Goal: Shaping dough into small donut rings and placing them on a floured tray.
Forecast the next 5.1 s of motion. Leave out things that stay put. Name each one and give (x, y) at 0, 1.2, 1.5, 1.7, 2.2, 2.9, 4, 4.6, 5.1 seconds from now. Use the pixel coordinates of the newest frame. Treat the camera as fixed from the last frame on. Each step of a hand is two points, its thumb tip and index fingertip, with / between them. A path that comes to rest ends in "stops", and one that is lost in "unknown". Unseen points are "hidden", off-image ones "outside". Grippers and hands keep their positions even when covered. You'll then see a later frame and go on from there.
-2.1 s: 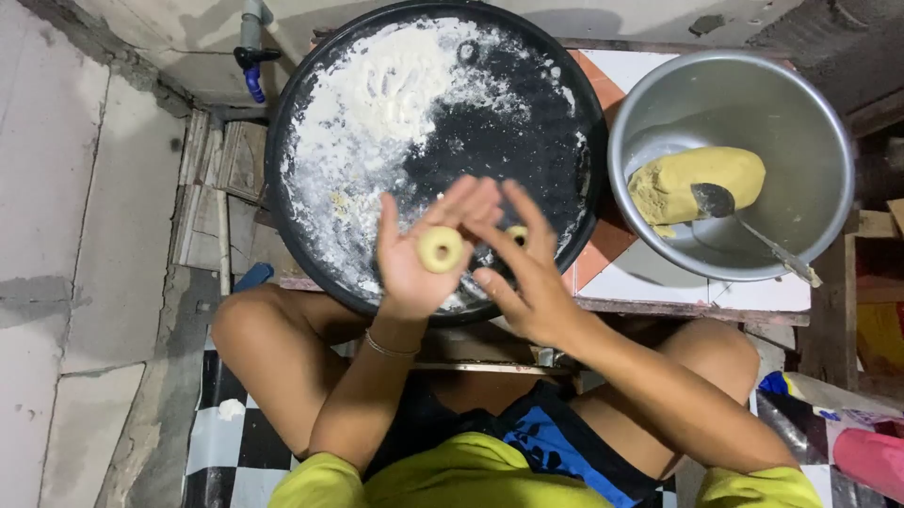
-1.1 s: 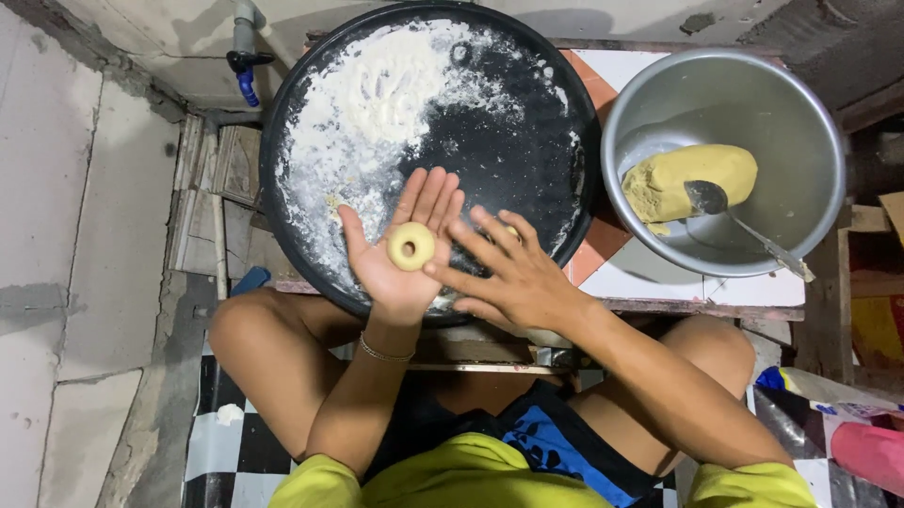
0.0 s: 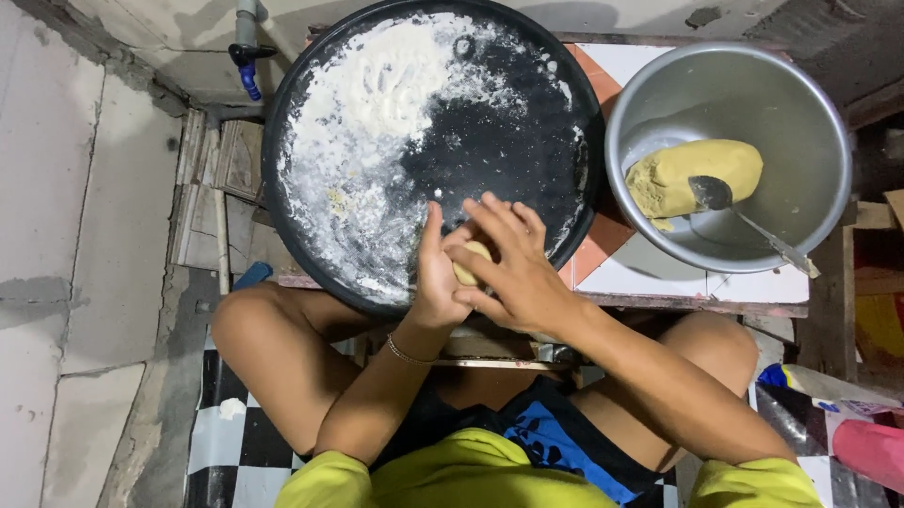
small dough ring: (470, 262) (460, 266) (466, 265) (460, 257) (471, 265) (477, 272) (444, 258) (455, 260) (462, 262)
left hand: (426, 212)/(496, 213) (418, 207)/(498, 203) (425, 207)/(499, 208) (415, 205)/(493, 201) (423, 218)/(495, 222) (424, 217)/(496, 230) (380, 212)/(470, 188) (389, 215)/(474, 187) (412, 216)/(481, 193)
right hand: (454, 297)/(449, 254) (466, 286)/(452, 238) (455, 302)/(443, 258) (452, 311)/(438, 272) (458, 305)/(444, 264) (471, 305)/(460, 272) (457, 305)/(444, 291) (456, 286)/(471, 266) (454, 286)/(470, 272)

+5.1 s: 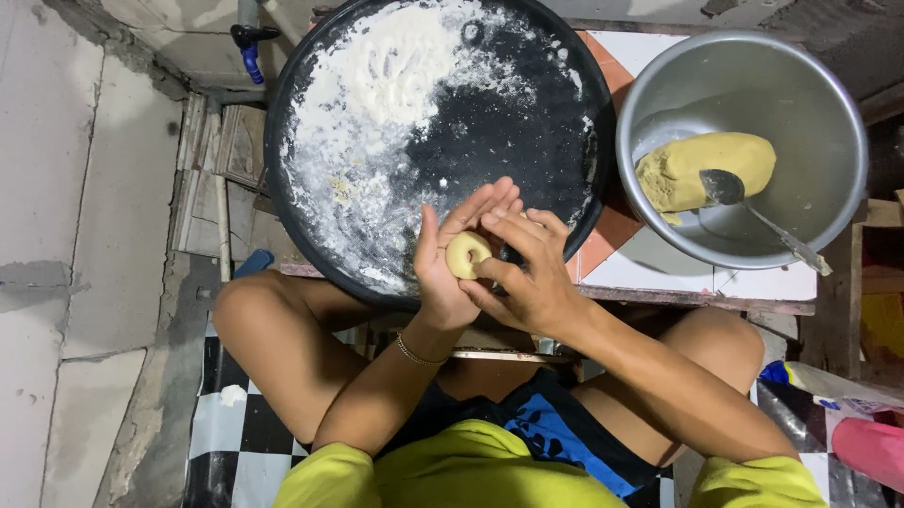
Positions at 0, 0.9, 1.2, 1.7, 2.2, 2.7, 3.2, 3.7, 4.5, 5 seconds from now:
left hand: (419, 208)/(489, 185) (402, 205)/(492, 177) (405, 204)/(494, 177) (404, 205)/(496, 180) (395, 205)/(491, 172) (405, 215)/(491, 188) (408, 203)/(501, 178) (401, 202)/(500, 179) (388, 209)/(490, 184) (387, 211)/(495, 184)
right hand: (460, 279)/(477, 265) (463, 284)/(479, 267) (469, 284)/(481, 264) (477, 287)/(491, 259) (466, 303)/(477, 275) (474, 296)/(485, 270) (474, 297)/(482, 268) (471, 290)/(459, 239) (468, 332)/(444, 294) (465, 329)/(440, 277)

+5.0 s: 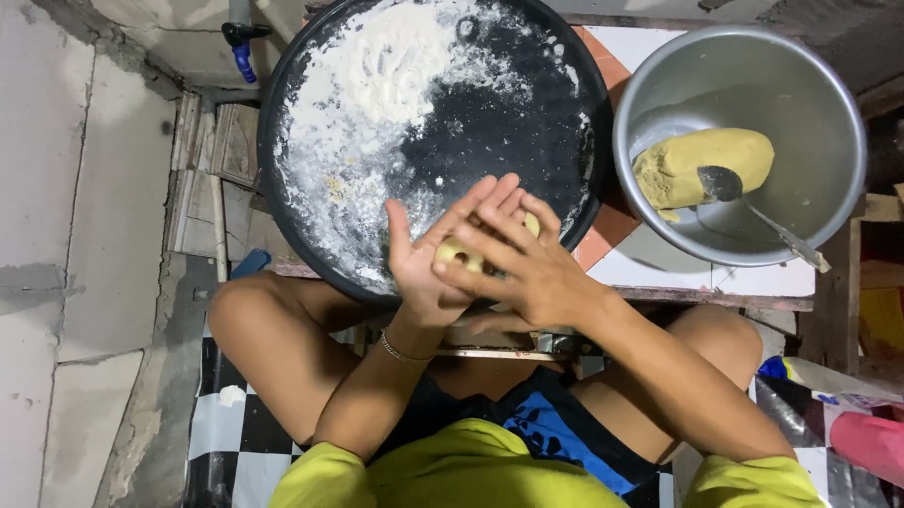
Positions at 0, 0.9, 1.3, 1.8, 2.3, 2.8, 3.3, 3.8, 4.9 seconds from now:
small dough ring: (459, 257) (447, 255) (454, 262) (440, 253) (449, 259) (464, 263) (459, 261) (450, 254) (467, 263)
left hand: (383, 211)/(491, 183) (367, 207)/(470, 176) (376, 214)/(483, 187) (363, 202)/(469, 167) (374, 210)/(479, 174) (400, 202)/(494, 182) (393, 201)/(489, 177) (381, 203)/(474, 169) (411, 204)/(500, 189)
right hand: (462, 328)/(436, 276) (470, 326)/(443, 274) (468, 308)/(452, 246) (472, 300)/(450, 244) (471, 286)/(457, 233) (478, 280)/(460, 233) (486, 268)/(463, 232) (477, 277)/(456, 226) (453, 296)/(472, 266)

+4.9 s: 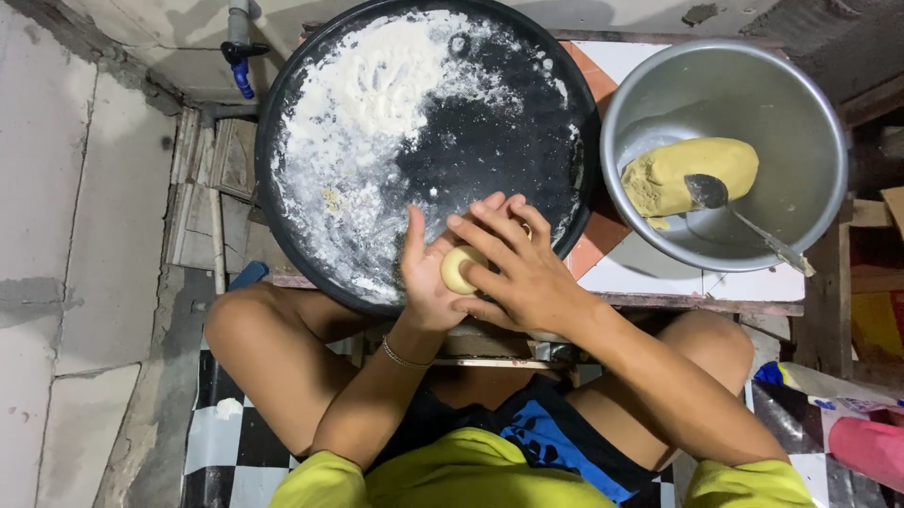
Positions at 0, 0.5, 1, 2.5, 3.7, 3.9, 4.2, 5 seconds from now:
small dough ring: (462, 270) (463, 268) (471, 262) (463, 270) (444, 258) (457, 264) (446, 259) (468, 276)
left hand: (407, 212)/(494, 197) (412, 215)/(493, 202) (407, 209)/(493, 197) (406, 214)/(492, 202) (377, 206)/(469, 185) (396, 210)/(486, 194) (379, 212)/(470, 186) (408, 220)/(501, 210)
right hand: (449, 302)/(468, 272) (449, 299)/(469, 271) (459, 294)/(477, 265) (460, 295)/(452, 250) (460, 307)/(440, 255) (460, 302)/(443, 248) (469, 307)/(443, 252) (471, 297)/(453, 253)

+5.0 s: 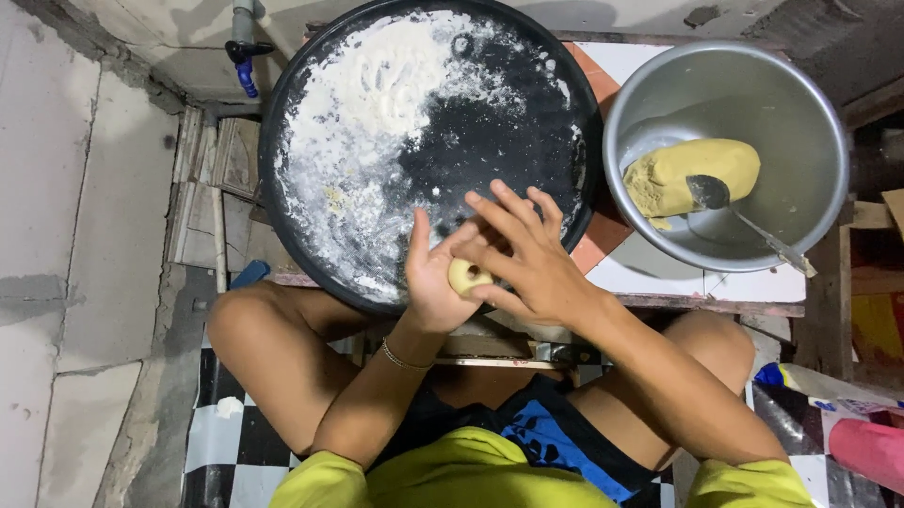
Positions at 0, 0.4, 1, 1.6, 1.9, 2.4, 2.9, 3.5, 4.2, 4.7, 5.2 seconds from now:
small dough ring: (470, 274) (454, 262) (432, 250) (468, 262) (536, 185) (537, 198) (543, 208) (557, 198) stops
metal spoon: (746, 222) (746, 222) (746, 222) (746, 222) (746, 222) (746, 222) (746, 222) (746, 222) (728, 175) (701, 183) (684, 186)
left hand: (409, 218)/(503, 208) (382, 211)/(475, 184) (356, 207)/(443, 171) (408, 212)/(490, 191) (409, 199)/(466, 173) (461, 219)/(473, 206) (554, 341)/(560, 308) (571, 312)/(576, 290) (650, 179)/(645, 173) (664, 175)/(654, 172) (662, 174)/(660, 173)
right hand: (473, 295)/(455, 251) (470, 283)/(459, 236) (465, 300)/(454, 265) (461, 291)/(480, 267) (539, 198)/(539, 197) (536, 204)/(542, 199) (560, 210)/(547, 209) (662, 179)/(657, 146) (733, 196)/(748, 196) (704, 202)/(715, 196) (683, 194)/(696, 217)

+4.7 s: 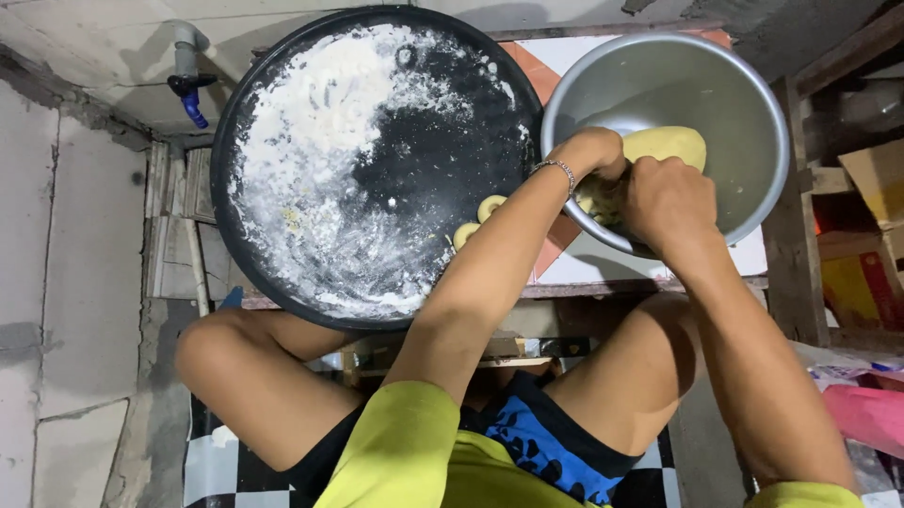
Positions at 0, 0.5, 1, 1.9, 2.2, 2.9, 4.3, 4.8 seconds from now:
metal spoon: (629, 175) (616, 179) (630, 184) (622, 191) (616, 183) (614, 186) (693, 166) (642, 201)
left hand: (609, 168)/(601, 166) (606, 167)/(606, 167) (618, 170)/(604, 170) (592, 167)/(591, 178) (588, 152)/(588, 163) (591, 161)/(592, 165) (638, 122)/(662, 83) (631, 167)/(611, 176)
right hand: (640, 192)/(652, 185) (623, 185)/(639, 206) (651, 207)/(657, 202) (630, 207)/(630, 215) (626, 190)/(623, 204) (623, 206)/(640, 204) (704, 171)/(692, 189) (655, 210)/(666, 215)

